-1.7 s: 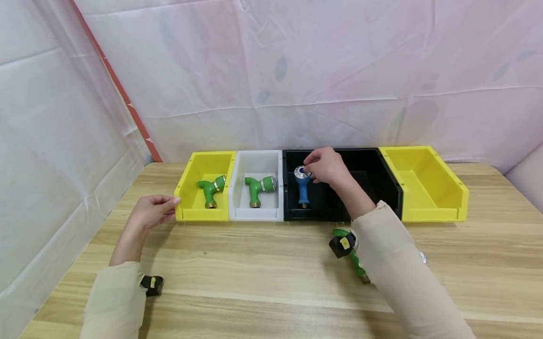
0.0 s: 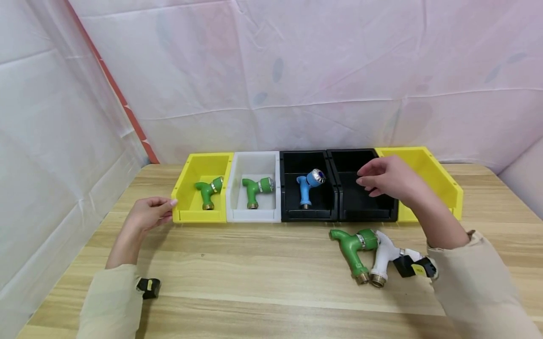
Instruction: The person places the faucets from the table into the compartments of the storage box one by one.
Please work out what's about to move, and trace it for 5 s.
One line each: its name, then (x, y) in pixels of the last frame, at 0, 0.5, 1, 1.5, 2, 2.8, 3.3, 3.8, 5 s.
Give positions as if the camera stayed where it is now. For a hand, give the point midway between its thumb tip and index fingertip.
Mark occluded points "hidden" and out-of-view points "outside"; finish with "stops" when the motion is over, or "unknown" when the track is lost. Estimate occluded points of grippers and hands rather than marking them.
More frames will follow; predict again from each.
white faucet: (387, 253) (387, 253) (387, 253) (387, 253) (387, 253) (388, 255) (392, 255) hidden (416, 234)
right hand: (368, 180) (393, 192) (417, 211) (434, 238) (432, 254) (428, 264) (431, 259) unknown

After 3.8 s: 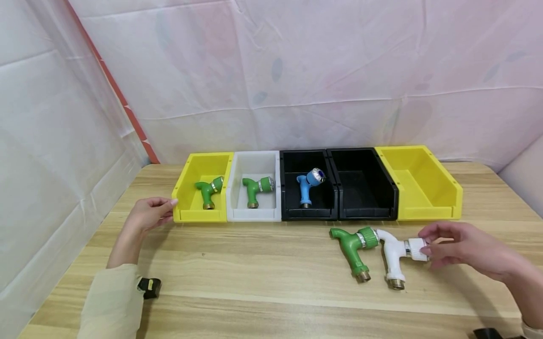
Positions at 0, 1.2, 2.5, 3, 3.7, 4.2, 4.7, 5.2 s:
white faucet: hidden (416, 232) (433, 198) (429, 188) (422, 176) (419, 172) (405, 167) (385, 169)

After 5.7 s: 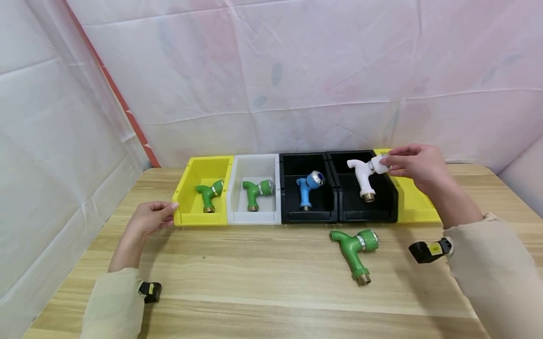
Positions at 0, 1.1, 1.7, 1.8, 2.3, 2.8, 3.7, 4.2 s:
white faucet: (366, 173) (349, 188) stops
right hand: (394, 156) (369, 174) (373, 173) (375, 173) (381, 177) (384, 186) (388, 216) (387, 229)

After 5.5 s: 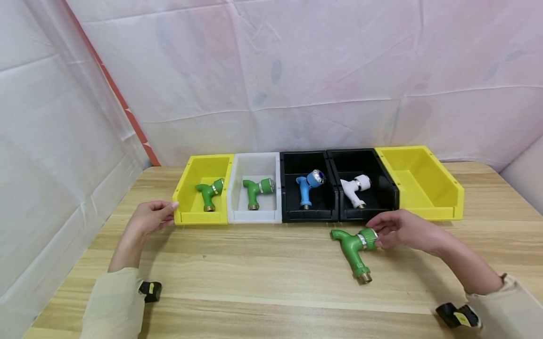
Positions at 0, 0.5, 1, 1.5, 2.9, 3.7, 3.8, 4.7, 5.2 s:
green faucet: (354, 249) (354, 248) (353, 248) (357, 248) (384, 238) (405, 225) (406, 222) (426, 202) (430, 186)
right hand: (382, 239) (383, 239) (384, 238) (387, 238) (419, 225) (440, 213) (442, 211) (463, 190) (468, 176)

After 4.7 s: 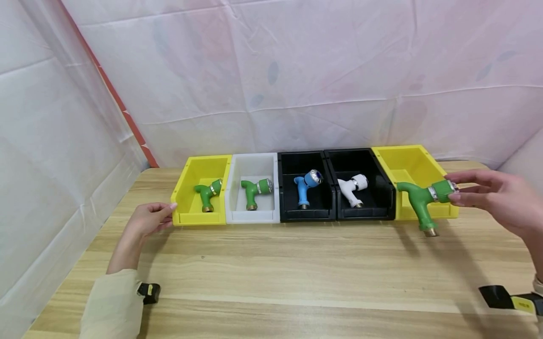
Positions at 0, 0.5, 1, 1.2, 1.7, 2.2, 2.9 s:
green faucet: (422, 201) (425, 185) (421, 180) (418, 179) (411, 175) (404, 178) (403, 181)
right hand: (458, 188) (462, 174) (456, 168) (451, 167) (441, 165) (431, 166) (423, 173)

